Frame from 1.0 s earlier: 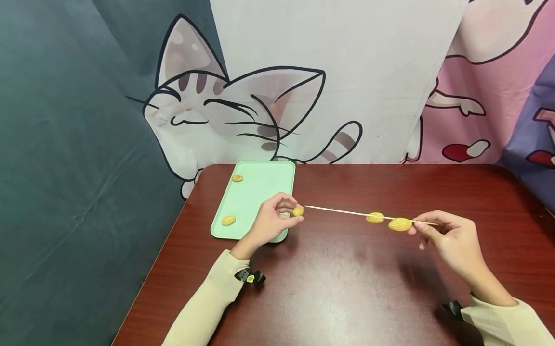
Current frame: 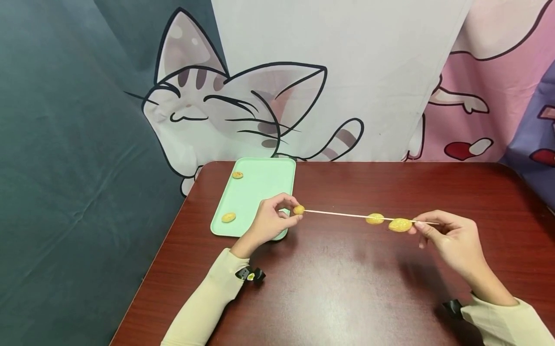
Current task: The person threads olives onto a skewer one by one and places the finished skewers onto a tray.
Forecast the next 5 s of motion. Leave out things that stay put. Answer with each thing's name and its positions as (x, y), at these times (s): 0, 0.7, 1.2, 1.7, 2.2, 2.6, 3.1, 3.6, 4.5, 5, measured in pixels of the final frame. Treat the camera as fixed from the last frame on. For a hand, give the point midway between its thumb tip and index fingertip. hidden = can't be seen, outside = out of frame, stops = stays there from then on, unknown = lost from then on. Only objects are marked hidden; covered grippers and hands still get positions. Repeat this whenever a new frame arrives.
wooden skewer with yellow olives: (372, 217) (372, 220) (375, 219) (375, 221) (374, 222) (371, 225) (370, 227) (368, 226) (364, 224) (361, 223)
yellow olive: (298, 210) (300, 213) (301, 213) (300, 215) (302, 214) (303, 218) (303, 222) (306, 220) (307, 219) (312, 219)
left hand: (300, 213) (299, 217) (301, 215) (299, 212) (303, 216) (304, 219) (306, 224) (308, 223) (310, 221) (314, 223)
right hand: (417, 224) (418, 226) (421, 226) (421, 227) (420, 230) (417, 232) (414, 234) (413, 235) (407, 233) (404, 231)

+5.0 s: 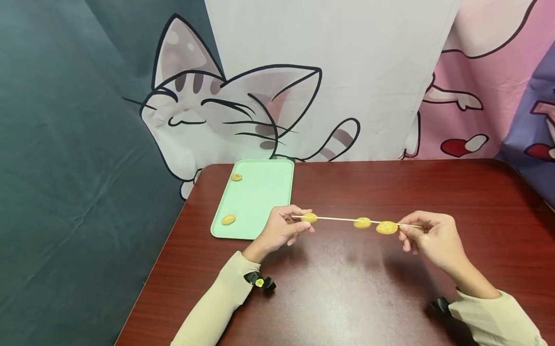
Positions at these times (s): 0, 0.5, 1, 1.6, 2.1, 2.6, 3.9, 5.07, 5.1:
wooden skewer with yellow olives: (359, 221) (355, 221) (352, 220) (349, 220) (350, 220) (350, 221) (349, 222) (349, 214) (349, 214)
yellow olive: (310, 218) (312, 218) (315, 219) (317, 218) (322, 219) (327, 220) (335, 221) (335, 213) (335, 213)
left hand: (312, 222) (313, 221) (318, 222) (320, 222) (324, 222) (329, 223) (337, 226) (320, 218) (318, 217)

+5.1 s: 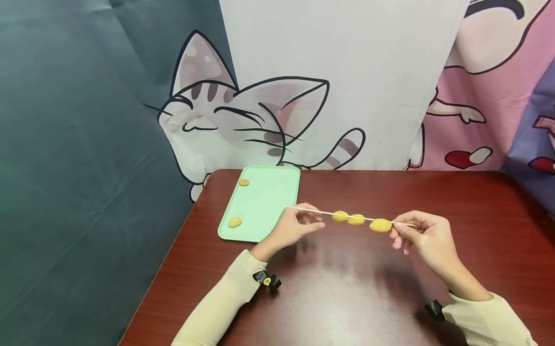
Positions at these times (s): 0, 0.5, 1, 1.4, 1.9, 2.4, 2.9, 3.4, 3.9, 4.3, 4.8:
wooden skewer with yellow olives: (353, 217) (355, 219) (358, 220) (360, 223) (363, 226) (366, 227) (368, 227) (370, 228) (365, 234) (362, 234) (360, 234)
yellow olive: (340, 216) (342, 218) (345, 219) (347, 222) (350, 226) (352, 226) (354, 226) (357, 228) (352, 233) (349, 233) (347, 234)
yellow olive: (235, 222) (235, 222) (234, 222) (239, 221) (271, 216) (289, 216) (295, 218) (297, 222) (304, 229) (306, 229) (313, 230)
left hand: (323, 221) (266, 205) (236, 222) (241, 221) (271, 218) (291, 218) (296, 221) (297, 224) (303, 232) (305, 233) (312, 234)
right hand: (394, 227) (396, 228) (400, 229) (401, 232) (407, 234) (410, 235) (412, 234) (413, 234) (408, 240) (404, 241) (401, 241)

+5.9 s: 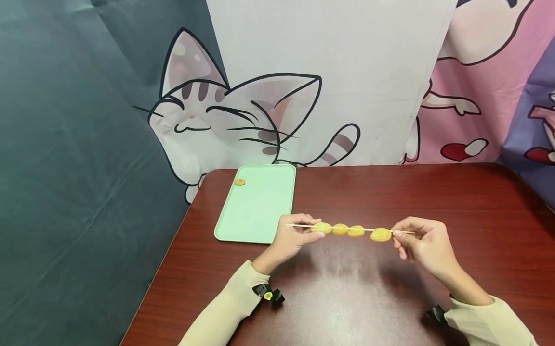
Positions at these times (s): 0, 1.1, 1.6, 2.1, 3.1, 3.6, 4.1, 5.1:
wooden skewer with yellow olives: (353, 230) (359, 219) (361, 219) (369, 219) (375, 215) (381, 214) stops
yellow olive: (340, 230) (347, 219) (348, 219) (356, 218) (361, 213) (367, 213) stops
yellow olive: (322, 228) (329, 217) (330, 218) (338, 216) (343, 211) stops
yellow olive: (239, 182) (239, 182) (239, 183) (240, 184) (285, 190) (295, 199) (300, 209) (298, 204)
left hand: (321, 230) (264, 202) (243, 183) (238, 184) (282, 190) (296, 202) (302, 211) (297, 205)
right hand: (395, 235) (402, 226) (403, 225) (413, 226) (421, 223) (428, 223) stops

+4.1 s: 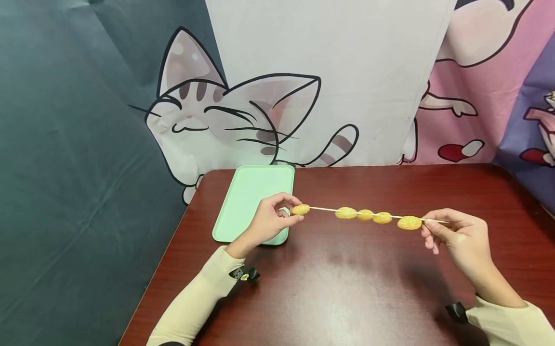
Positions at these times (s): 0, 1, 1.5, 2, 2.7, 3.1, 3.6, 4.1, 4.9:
wooden skewer with yellow olives: (380, 216) (380, 217) (381, 215) (378, 216) (382, 216) (381, 217) (377, 220) (375, 220) (371, 224)
yellow olive: (365, 215) (365, 216) (366, 215) (364, 215) (367, 216) (367, 217) (363, 220) (361, 219) (357, 224)
yellow olive: (346, 213) (346, 214) (347, 213) (345, 213) (348, 214) (348, 216) (343, 218) (341, 217) (339, 223)
yellow olive: (300, 210) (298, 205) (301, 206) (299, 208) (300, 209) (301, 212) (302, 214) (302, 211) (309, 218)
left hand: (301, 212) (297, 205) (298, 204) (297, 204) (301, 211) (302, 215) (304, 216) (301, 213) (309, 221)
right hand: (426, 223) (427, 224) (428, 222) (426, 223) (430, 222) (429, 223) (425, 226) (422, 227) (417, 230)

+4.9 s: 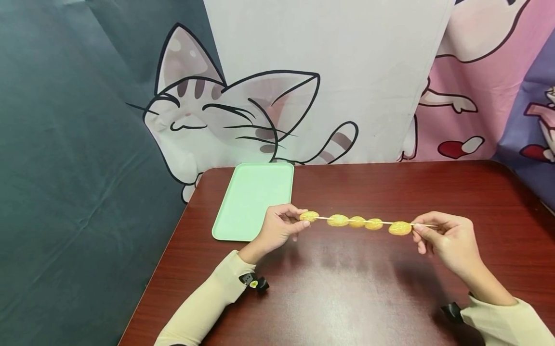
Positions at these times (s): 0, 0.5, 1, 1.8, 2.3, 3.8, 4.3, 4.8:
wooden skewer with yellow olives: (370, 222) (370, 215) (372, 218) (372, 214) (385, 213) (377, 219) (372, 223) (368, 223)
yellow olive: (356, 222) (356, 214) (357, 219) (357, 215) (369, 214) (362, 219) (358, 222) (355, 223)
yellow olive: (338, 221) (337, 211) (338, 217) (339, 213) (350, 212) (343, 218) (339, 221) (336, 222)
yellow olive: (309, 216) (308, 207) (310, 211) (309, 212) (297, 201) (306, 213) (310, 217) (312, 219)
left hand: (308, 220) (309, 211) (308, 213) (304, 212) (296, 200) (308, 213) (311, 218) (312, 219)
right hand: (416, 228) (415, 223) (419, 225) (421, 217) (436, 218) (424, 224) (417, 228) (413, 227)

